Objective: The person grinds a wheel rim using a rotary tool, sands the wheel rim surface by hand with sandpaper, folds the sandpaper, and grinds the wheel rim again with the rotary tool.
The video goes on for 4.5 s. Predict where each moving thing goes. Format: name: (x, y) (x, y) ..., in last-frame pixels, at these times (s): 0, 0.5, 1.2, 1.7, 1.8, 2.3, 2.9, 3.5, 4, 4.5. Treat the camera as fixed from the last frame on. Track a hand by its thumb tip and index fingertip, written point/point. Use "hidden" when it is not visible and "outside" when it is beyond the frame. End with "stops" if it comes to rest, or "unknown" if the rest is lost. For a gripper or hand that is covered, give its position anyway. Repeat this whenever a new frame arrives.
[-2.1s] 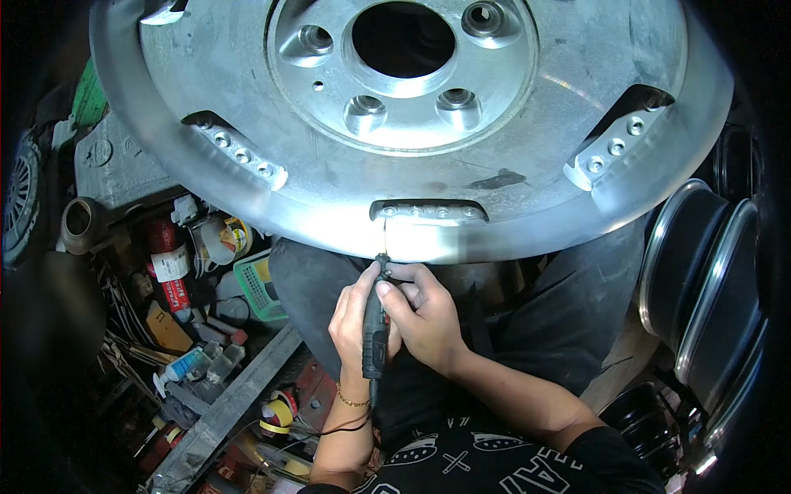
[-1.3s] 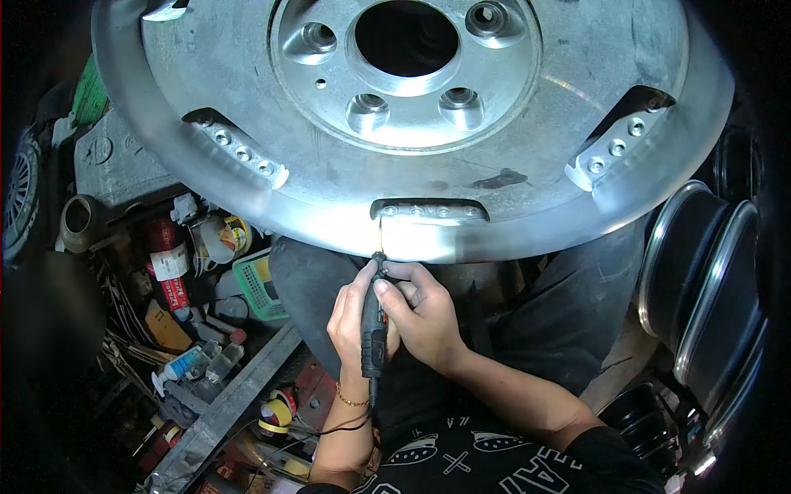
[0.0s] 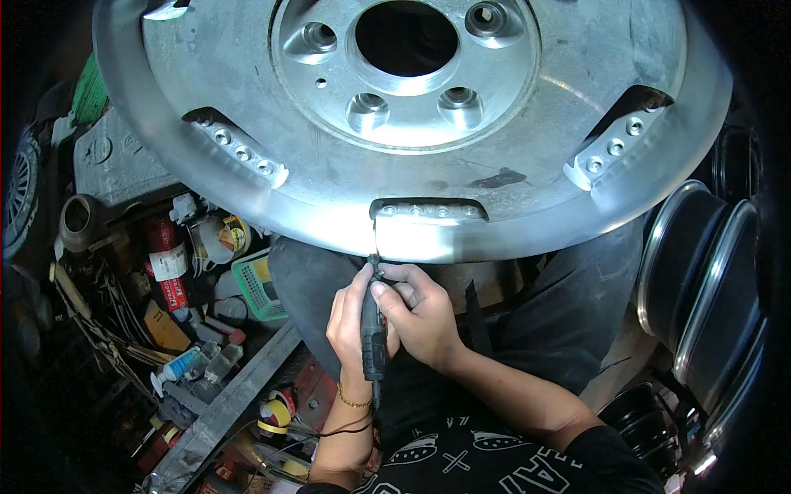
right hand: (378, 289)/(375, 275) (380, 286)/(379, 271) (383, 288)/(384, 274) (388, 291)/(389, 273) (388, 289)/(388, 272) (397, 290)/(397, 271) (395, 289)/(394, 273) (377, 288)/(376, 273) stops

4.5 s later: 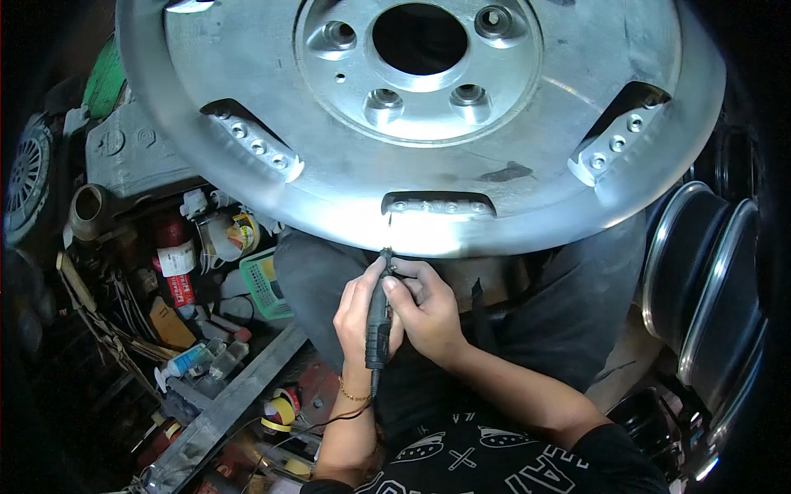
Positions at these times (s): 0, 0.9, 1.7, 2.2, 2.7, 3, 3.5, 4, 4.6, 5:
black rotary tool: (378, 312) (381, 311) (384, 311) (376, 312) (382, 311) (397, 313) (406, 314) (474, 324) (485, 319) (483, 316)
left hand: (397, 294)/(379, 260) (396, 290)/(379, 258) (399, 291)/(381, 257) (392, 293)/(375, 260) (398, 293)/(381, 259) (412, 297)/(399, 260) (420, 297)/(410, 258) (476, 307)/(468, 261) (482, 295)/(481, 253) (487, 296)/(480, 253)
right hand: (386, 284)/(386, 268) (387, 281)/(387, 266) (390, 279)/(391, 266) (384, 282)/(383, 268) (389, 282)/(390, 268) (407, 283)/(406, 267) (416, 282)/(418, 268) (483, 289)/(481, 270) (494, 281)/(500, 259) (493, 278)/(498, 255)

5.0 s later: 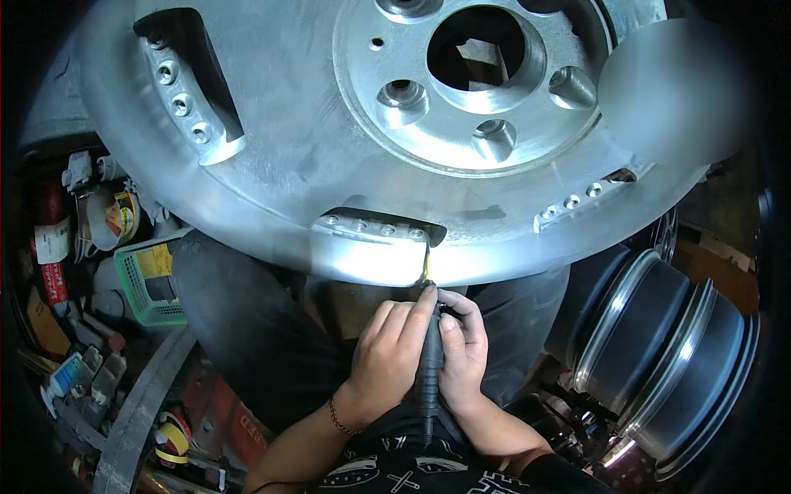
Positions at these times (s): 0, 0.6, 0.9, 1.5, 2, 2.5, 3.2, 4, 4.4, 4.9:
left hand: (431, 331)/(431, 288) (423, 327)/(428, 284) (431, 332)/(420, 284) (430, 335)/(419, 285) (430, 333)/(416, 285) (414, 325)/(414, 284) (418, 325)/(422, 286) (423, 323)/(427, 286) (422, 325)/(425, 285) (415, 322)/(417, 284)
right hand: (442, 315)/(443, 289) (441, 310)/(437, 284) (439, 312)/(433, 286) (433, 310)/(429, 286) (433, 312)/(427, 287) (427, 311)/(423, 286) (424, 328)/(431, 289) (432, 321)/(433, 309) (430, 321)/(432, 309) (421, 319)/(424, 308)

